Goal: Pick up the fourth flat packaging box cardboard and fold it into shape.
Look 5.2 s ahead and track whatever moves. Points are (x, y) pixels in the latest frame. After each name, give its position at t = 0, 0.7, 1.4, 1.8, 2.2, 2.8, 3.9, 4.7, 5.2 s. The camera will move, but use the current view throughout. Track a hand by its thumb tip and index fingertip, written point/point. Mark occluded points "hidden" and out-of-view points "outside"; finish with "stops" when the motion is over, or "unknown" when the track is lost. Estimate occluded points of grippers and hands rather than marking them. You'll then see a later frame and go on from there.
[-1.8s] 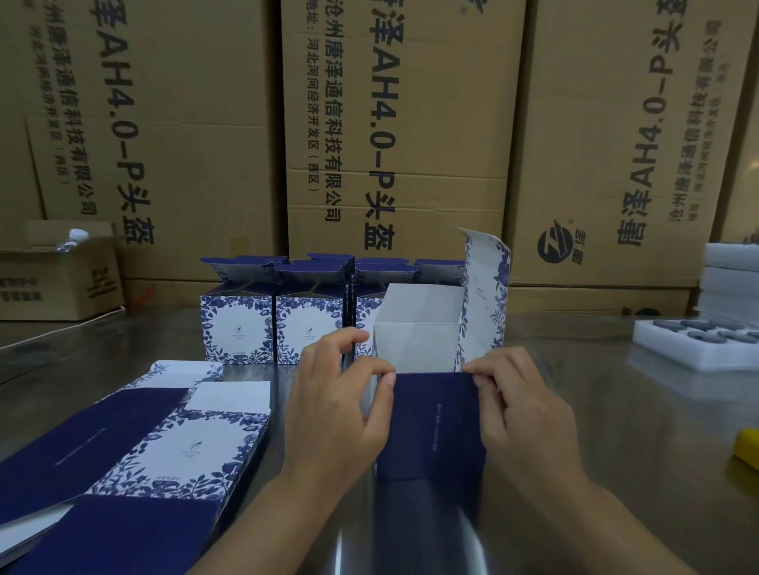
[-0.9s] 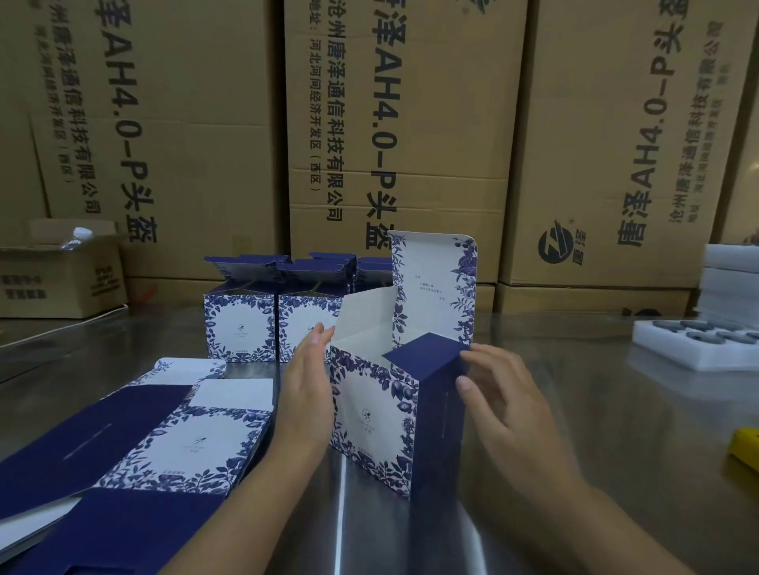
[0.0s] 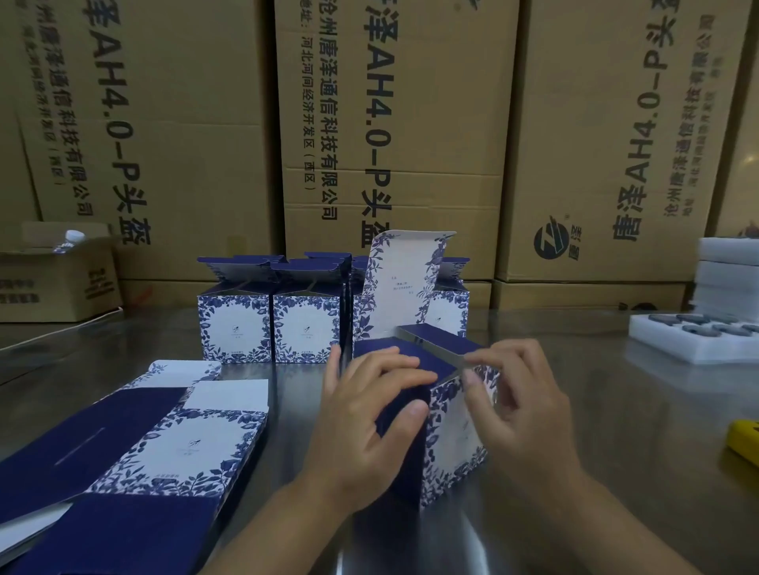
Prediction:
navy and white floral packaging box: (425, 403) (424, 401) (429, 395) (433, 395) (432, 398) (437, 402) (422, 384) (394, 407) (412, 431)
left hand: (418, 389)/(437, 372) (362, 361)/(370, 341) (373, 364)/(380, 352) (390, 370)/(391, 365) (389, 365)/(390, 359) (408, 374)/(407, 376) (371, 359)/(370, 362) (332, 334)/(339, 328) (347, 339)/(360, 336)
right hand: (467, 368)/(463, 359) (462, 374)/(450, 368) (477, 369)/(462, 366) (477, 366)/(462, 362) (469, 366)/(456, 367) (436, 380)/(430, 374) (470, 365)/(464, 370) (474, 364)/(454, 341) (486, 352)/(458, 349)

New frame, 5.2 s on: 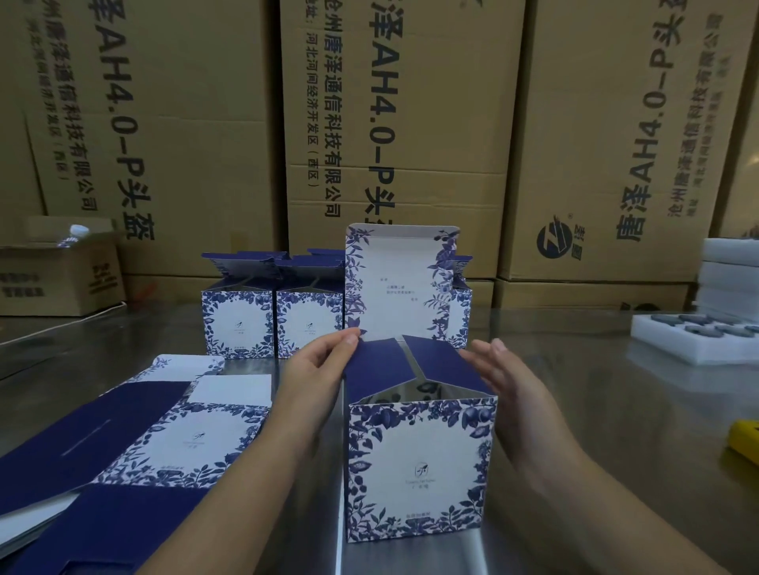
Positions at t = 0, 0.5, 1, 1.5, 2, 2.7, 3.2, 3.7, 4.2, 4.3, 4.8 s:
navy and white floral packaging box: (415, 427) (443, 436) (446, 444) (435, 441) (436, 426) (431, 416) (435, 417) (433, 412) stops
left hand: (351, 335)/(364, 332) (372, 345)/(375, 329) (358, 346)/(378, 339) (372, 353)/(382, 333) (371, 345)/(386, 339) (381, 360)/(410, 351) (428, 388)/(432, 367) (431, 381)/(432, 367) (430, 374)/(434, 366) (423, 374)/(429, 365) (412, 373)/(418, 362)
right hand: (489, 349)/(461, 346) (477, 355)/(468, 336) (475, 371)/(473, 348) (488, 354)/(470, 351) (489, 352)/(473, 350) (460, 379)/(451, 356) (444, 390)/(442, 363) (436, 381)/(436, 366) (433, 376)/(428, 366) (433, 378)/(433, 367) (443, 380)/(445, 363)

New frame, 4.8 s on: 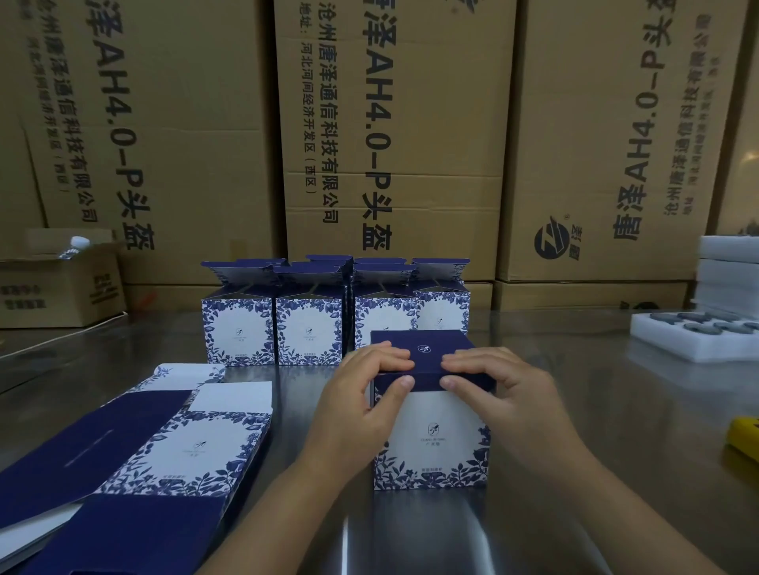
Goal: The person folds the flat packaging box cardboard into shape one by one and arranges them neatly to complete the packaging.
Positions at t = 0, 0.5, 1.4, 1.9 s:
navy and white floral packaging box: (429, 410) (425, 405) (466, 351) (442, 330)
left hand: (410, 377)/(415, 366) (386, 368)/(402, 360) (419, 333)/(439, 315) (415, 334)/(423, 289)
right hand: (440, 383)/(442, 366) (457, 375)/(460, 367) (501, 328)/(502, 325) (482, 306)/(472, 295)

